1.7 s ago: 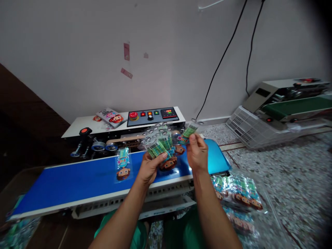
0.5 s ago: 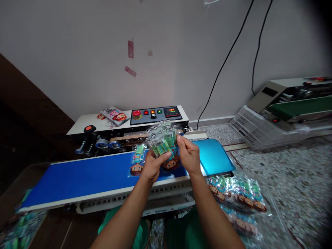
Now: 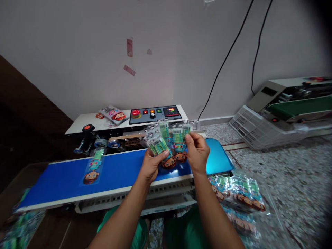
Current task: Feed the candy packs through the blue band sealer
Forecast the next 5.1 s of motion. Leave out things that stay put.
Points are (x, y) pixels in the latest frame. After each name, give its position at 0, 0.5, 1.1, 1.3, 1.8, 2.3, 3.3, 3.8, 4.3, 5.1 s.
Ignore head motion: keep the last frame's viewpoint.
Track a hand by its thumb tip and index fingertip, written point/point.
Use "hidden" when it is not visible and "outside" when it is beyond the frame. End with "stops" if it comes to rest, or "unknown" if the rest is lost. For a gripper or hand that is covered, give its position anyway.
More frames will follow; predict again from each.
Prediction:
first bunch of candy packs: (162, 144) (156, 142) (155, 143) (158, 143) (155, 143) (160, 144) (158, 144) (161, 146) (158, 145) (156, 146)
green cartoon candy pack: (184, 140) (186, 136) (183, 148) (172, 151) (129, 161) (129, 161) hidden hidden hidden hidden
green cartoon candy pack: hidden hidden hidden hidden (193, 145) (174, 154) (174, 154) (174, 154) hidden hidden
green cartoon candy pack: hidden hidden hidden hidden hidden hidden (192, 147) (163, 153) (124, 161) (124, 161)
green cartoon candy pack: hidden hidden hidden hidden hidden hidden hidden hidden (195, 141) (145, 153)
left hand: (169, 152)/(166, 144) (164, 148)/(160, 143) (163, 148)/(157, 141) (166, 150)/(161, 143) (165, 150)/(160, 144) (169, 152)/(164, 145) (168, 152)/(162, 143) (169, 153)/(165, 145) (167, 151)/(161, 145) (166, 150)/(161, 144)
right hand: (189, 136)/(188, 134) (195, 135)/(193, 136) (187, 139)/(186, 141) (180, 138)/(178, 135) (200, 136)/(198, 137) (181, 136)/(178, 133) (199, 139)/(197, 139) (176, 139)/(170, 137) (202, 135)/(197, 139) (180, 139)/(174, 135)

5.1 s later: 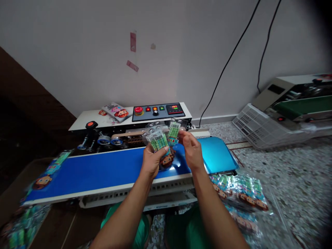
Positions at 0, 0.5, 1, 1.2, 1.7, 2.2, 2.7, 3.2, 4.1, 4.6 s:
first bunch of candy packs: (159, 144) (160, 143) (161, 145) (163, 145) (164, 146) (163, 147) (166, 147) (163, 147) stops
green cartoon candy pack: (148, 150) (112, 158) (112, 158) (112, 158) hidden hidden hidden hidden hidden hidden
green cartoon candy pack: (173, 135) (196, 144) (176, 153) (176, 153) (176, 153) (176, 153) hidden hidden hidden hidden
green cartoon candy pack: hidden hidden hidden hidden (190, 136) (185, 145) (146, 153) (146, 153) hidden hidden
green cartoon candy pack: hidden hidden hidden hidden hidden hidden hidden (190, 142) (149, 153) (127, 159)
right hand: (184, 137)/(178, 133) (203, 138)/(201, 140) (181, 137)/(176, 133) (180, 138)/(176, 134) (200, 135)/(196, 135) (191, 138)/(191, 138) (178, 140)/(175, 140) (196, 135)/(193, 137) (176, 141)/(174, 138) (202, 136)/(200, 138)

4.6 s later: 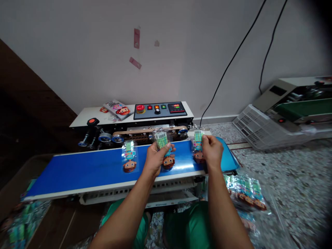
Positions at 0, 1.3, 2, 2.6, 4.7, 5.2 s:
green cartoon candy pack: (198, 146) (112, 158) (112, 158) hidden hidden hidden
green cartoon candy pack: hidden (191, 139) (178, 149) (178, 149) hidden hidden
green cartoon candy pack: hidden hidden (167, 147) (199, 142) hidden hidden
left hand: (171, 144)/(169, 143) (170, 142)/(168, 140) (172, 143)/(172, 141) (170, 142)/(170, 136) (253, 237)/(252, 229) (252, 235)/(251, 227)
right hand: (204, 136)/(201, 137) (200, 136)/(196, 136) (188, 139)/(187, 140) (203, 139)/(200, 143) (220, 176)/(223, 181) (216, 173)/(217, 175)

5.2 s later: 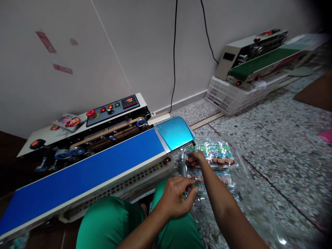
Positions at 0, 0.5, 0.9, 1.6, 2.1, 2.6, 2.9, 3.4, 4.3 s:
second bunch of candy packs: (193, 156) (195, 161) (205, 166) (174, 131) (172, 127) (157, 133) (134, 138) (111, 138) (106, 140)
green cartoon candy pack: hidden hidden hidden hidden hidden hidden hidden (138, 114) (147, 135)
left hand: (197, 191)/(198, 186) (197, 191)/(198, 186) (197, 184)/(184, 158) (175, 137)/(172, 125) (173, 136)/(170, 126) (159, 143)/(156, 138) (132, 148)/(133, 140) (114, 142)/(112, 136) (111, 147)/(107, 141)
right hand: (190, 150)/(192, 151) (194, 159)/(196, 160) (200, 171)/(200, 165) (173, 140)/(176, 131) (173, 138)/(176, 127) (162, 142)/(165, 129) (145, 140)/(145, 133) (140, 122)/(140, 120) (146, 127)/(149, 126)

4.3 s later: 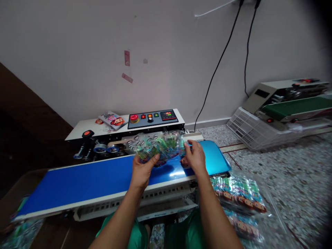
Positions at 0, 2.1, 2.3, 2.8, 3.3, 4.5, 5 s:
second bunch of candy packs: (155, 147) (0, 174) (57, 156) (138, 153) (145, 155) (155, 160) (148, 156)
green cartoon candy pack: hidden (182, 147) (192, 150) (182, 151) hidden hidden hidden
left hand: (159, 156)/(153, 148) (30, 171)/(11, 173) (85, 158)/(74, 149) (143, 158)/(138, 149) (151, 160)/(147, 155) (158, 166)/(156, 158) (154, 162)/(150, 153)
right hand: (186, 144)/(186, 142) (189, 145)/(187, 144) (197, 145)/(195, 146) (187, 143)/(185, 145) (175, 146)/(173, 146) (174, 151)/(174, 143) (189, 145)/(188, 145)

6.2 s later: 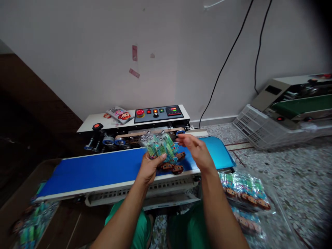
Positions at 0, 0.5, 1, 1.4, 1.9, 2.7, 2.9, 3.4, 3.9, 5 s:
second bunch of candy packs: (162, 150) (160, 150) (162, 153) (160, 151) (156, 147) (158, 148) (159, 148) (160, 149) (153, 146) (156, 153)
green cartoon candy pack: hidden (192, 143) (181, 145) (155, 151) (111, 160) hidden hidden hidden hidden hidden
green cartoon candy pack: hidden hidden hidden hidden (175, 148) (180, 147) (169, 150) (127, 159) (127, 159) hidden
left hand: (168, 155)/(165, 149) (166, 154)/(161, 148) (168, 155)/(163, 148) (167, 154)/(161, 145) (164, 151)/(159, 144) (165, 153)/(161, 147) (165, 152)/(162, 146) (166, 152)/(163, 145) (161, 148)/(156, 143) (166, 152)/(164, 145)
right hand: (184, 140)/(178, 137) (199, 138)/(198, 138) (187, 137)/(187, 137) (170, 145)/(168, 145) (183, 140)/(180, 141) (186, 134)/(185, 133) (176, 138)/(172, 134) (172, 142)/(171, 141) unknown

